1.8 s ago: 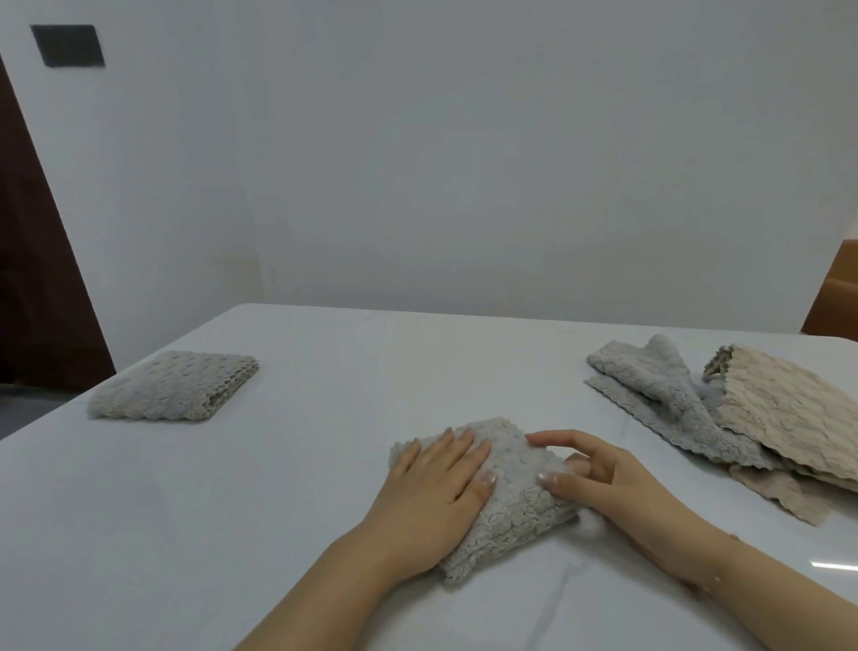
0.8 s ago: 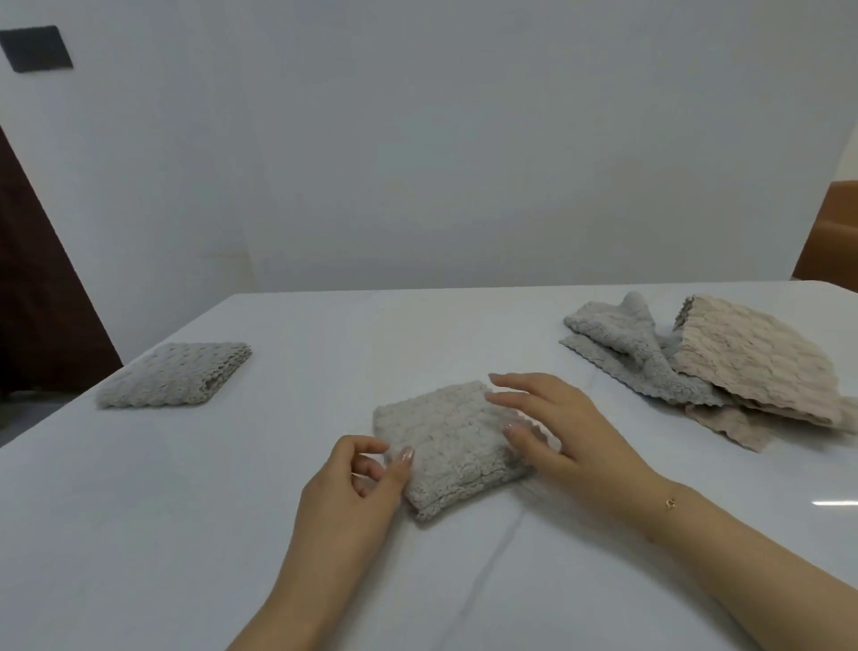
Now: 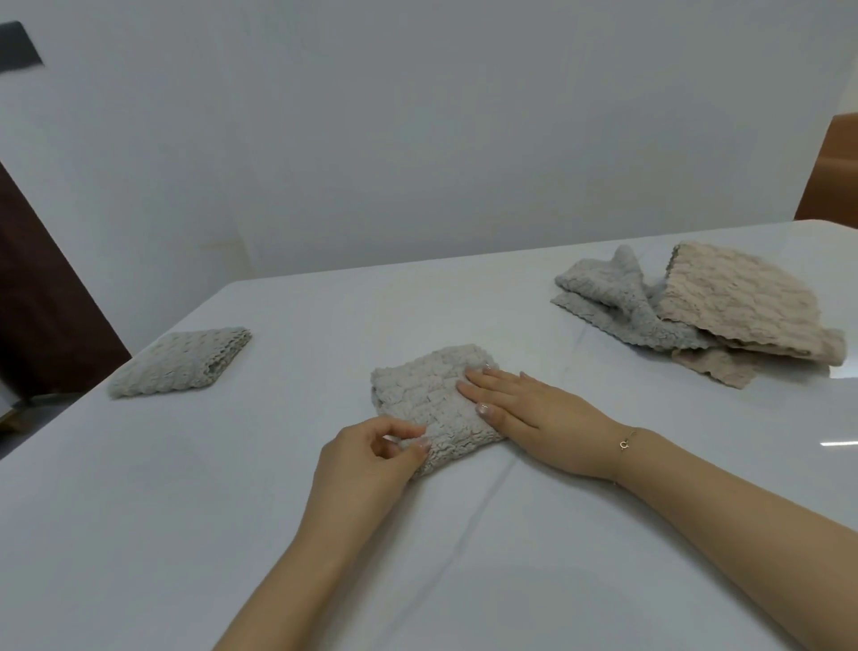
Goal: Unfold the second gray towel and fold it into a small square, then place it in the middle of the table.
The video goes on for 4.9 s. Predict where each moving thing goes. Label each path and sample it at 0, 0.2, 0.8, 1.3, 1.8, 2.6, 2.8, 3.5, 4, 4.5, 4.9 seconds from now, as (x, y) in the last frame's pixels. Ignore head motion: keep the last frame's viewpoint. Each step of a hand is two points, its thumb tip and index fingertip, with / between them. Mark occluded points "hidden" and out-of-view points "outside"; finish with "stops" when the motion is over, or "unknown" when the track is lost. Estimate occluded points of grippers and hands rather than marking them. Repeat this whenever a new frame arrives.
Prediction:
gray textured towel: (440, 405) (446, 404) (443, 400) (454, 407) (422, 359) (367, 279) (359, 281) stops
left hand: (426, 434)/(428, 435) (416, 397)/(412, 428) (458, 397)/(436, 360) (381, 394)/(373, 409) (373, 351)/(366, 355) (333, 279)/(318, 275) (326, 282)/(318, 276) (322, 286)/(326, 284) (350, 288)/(336, 263) (405, 335)/(398, 310) (464, 357)/(455, 335)
right hand: (482, 408)/(455, 380) (496, 390)/(471, 367) (499, 402)/(476, 372) (501, 357)/(539, 391) (437, 350)/(437, 345) (378, 271)/(399, 256) (367, 269)/(391, 255) (381, 272)/(391, 259) (382, 281)/(392, 258) (459, 314)/(469, 293) (555, 331)/(562, 317)

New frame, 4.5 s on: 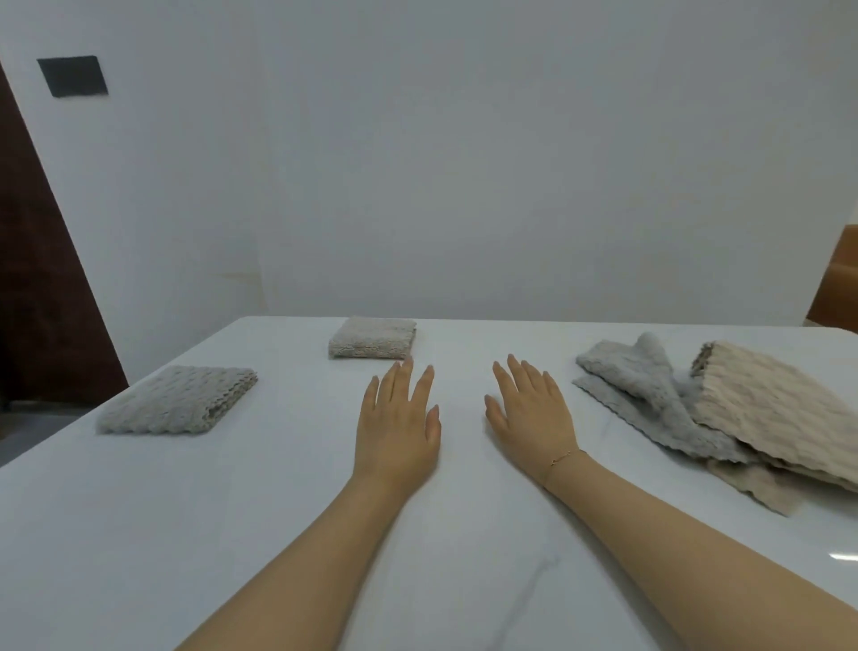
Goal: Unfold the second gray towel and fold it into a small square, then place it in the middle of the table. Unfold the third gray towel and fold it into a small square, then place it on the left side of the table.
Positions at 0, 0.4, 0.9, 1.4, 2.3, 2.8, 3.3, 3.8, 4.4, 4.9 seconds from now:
gray textured towel: (648, 395) (648, 395) (633, 379) (569, 413) (540, 423) (517, 422) (534, 431) (544, 476) stops
left hand: (430, 410)/(424, 380) (496, 449)/(485, 418) (501, 449)/(491, 423) (468, 441)/(480, 426) (472, 430)/(473, 442) (435, 405)/(436, 413) (428, 389)/(428, 395) (442, 407)/(432, 412) (436, 428)/(427, 432) (436, 424)/(423, 444)
right hand: (491, 395)/(500, 369) (596, 430)/(600, 411) (655, 429)/(640, 426) (580, 470)/(566, 468) (569, 523)/(554, 476) (600, 465)/(603, 476) (651, 431)/(630, 426) (634, 438)/(654, 460) (640, 440)/(687, 457) (641, 423)/(670, 450)

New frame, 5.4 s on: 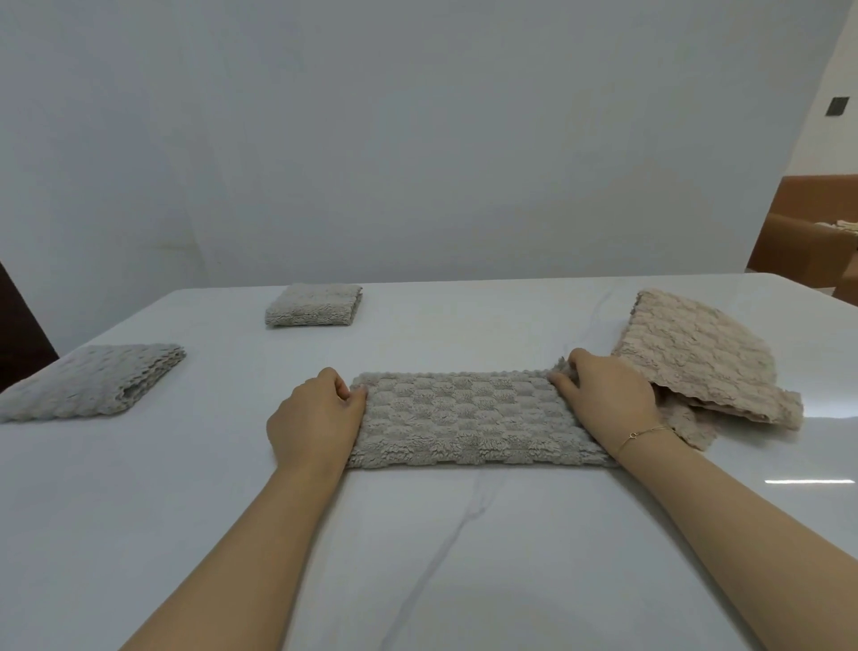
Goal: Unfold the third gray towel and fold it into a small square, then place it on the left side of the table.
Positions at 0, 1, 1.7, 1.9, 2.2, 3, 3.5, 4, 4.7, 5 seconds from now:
gray textured towel: (472, 420) (471, 419) (481, 420) (473, 421) (475, 420) (443, 452) (447, 468) (470, 478) (485, 495) (470, 477)
left hand: (356, 380)/(341, 394) (406, 397)/(401, 368) (501, 438)/(493, 420) (588, 471)/(564, 459) (619, 451)/(585, 451) (418, 448)/(435, 472) (385, 461)/(403, 461) (412, 493)/(413, 474) (416, 471)/(412, 457) (407, 434)/(390, 415)
right hand: (553, 363)/(580, 374) (521, 399)/(531, 366) (576, 408)/(556, 386) (606, 382)/(589, 366) (621, 388)/(595, 369) (549, 464)/(537, 444) (529, 461)/(556, 483) (533, 450)/(548, 470) (549, 444)/(560, 463) (504, 418)/(531, 440)

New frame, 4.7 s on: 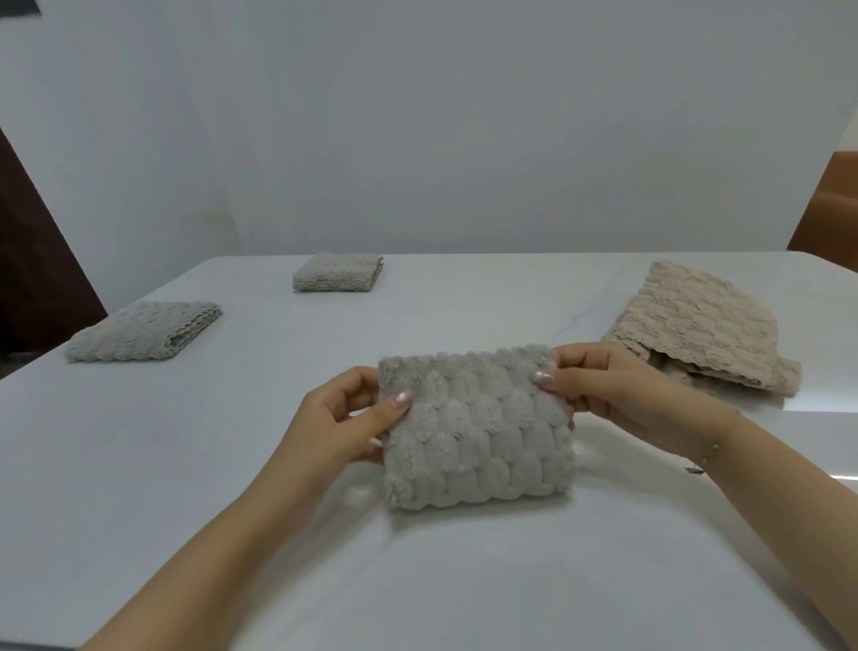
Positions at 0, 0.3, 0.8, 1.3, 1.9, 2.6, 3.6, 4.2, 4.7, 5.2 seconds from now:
gray textured towel: (475, 427) (470, 423) (481, 432) (489, 428) (481, 427) (478, 429) (467, 431) (477, 433) (463, 364) (384, 448)
left hand: (413, 401)/(413, 392) (412, 380)/(398, 364) (367, 338)/(392, 362) (419, 352)/(434, 350) (465, 414)/(479, 375) (476, 438)/(482, 379) (441, 415)/(431, 367) (441, 400)/(417, 386) (423, 339)/(443, 280) (282, 441)/(311, 439)
right hand: (534, 386)/(546, 407) (500, 369)/(524, 390) (482, 374)/(508, 402) (492, 373)/(506, 397) (535, 413)/(521, 371) (528, 448)/(529, 409) (452, 414)/(460, 368) (517, 387)/(501, 369) (508, 367)/(503, 337) (406, 488)/(385, 454)

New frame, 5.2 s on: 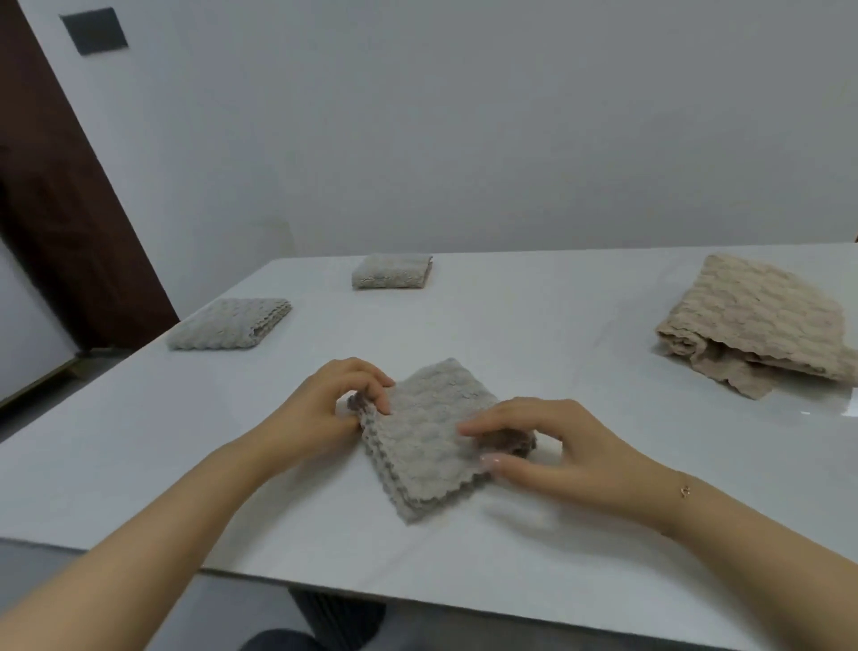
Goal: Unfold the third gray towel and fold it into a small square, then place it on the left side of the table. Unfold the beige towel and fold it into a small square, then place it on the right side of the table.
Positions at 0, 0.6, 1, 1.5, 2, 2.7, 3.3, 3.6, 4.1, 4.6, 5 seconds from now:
gray textured towel: (438, 435) (436, 434) (345, 437) (322, 443) (322, 445) (319, 419) stops
beige textured towel: (760, 315) (760, 315) (760, 315) (760, 315) (760, 315) (760, 315) (756, 316) (742, 306) (633, 272) (577, 275) (576, 280)
left hand: (362, 419)/(392, 416) (395, 404)/(368, 403) (294, 400)/(287, 391) (285, 410)/(291, 377) (280, 423)/(288, 384) (532, 362)/(522, 316) (616, 349)/(605, 318) (585, 318)/(590, 313) (537, 283)/(545, 278) (524, 260)/(537, 289) (536, 280)/(542, 294)
right hand: (484, 455)/(463, 426) (476, 419)/(484, 414) (416, 397)/(411, 401) (290, 438)/(326, 376) (292, 445)/(328, 384) (594, 392)/(587, 331) (703, 340)/(698, 322) (699, 279)/(714, 314) (609, 211)/(604, 228) (580, 208)/(573, 224) (629, 193)/(616, 191)

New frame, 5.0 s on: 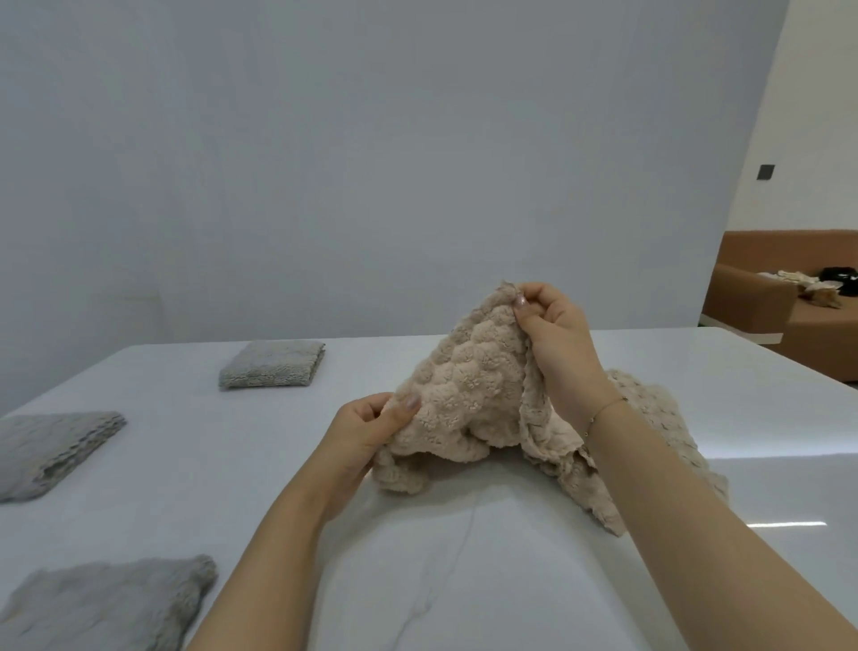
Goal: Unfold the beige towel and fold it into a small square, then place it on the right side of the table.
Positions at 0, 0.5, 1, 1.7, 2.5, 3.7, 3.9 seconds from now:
beige textured towel: (469, 392) (465, 394) (429, 366) (406, 407) (394, 476) (399, 474) (401, 470)
left hand: (422, 399)/(432, 411) (382, 399)/(379, 404) (321, 272)/(316, 282) (206, 243)/(181, 221) (291, 368)/(281, 355) (349, 486)/(345, 446) (347, 486)/(332, 447)
right hand: (514, 300)/(501, 299) (529, 284)/(510, 309) (608, 234)/(582, 253) (597, 211)/(570, 236) (492, 331)/(486, 347) (429, 474)/(436, 436) (449, 478)/(460, 437)

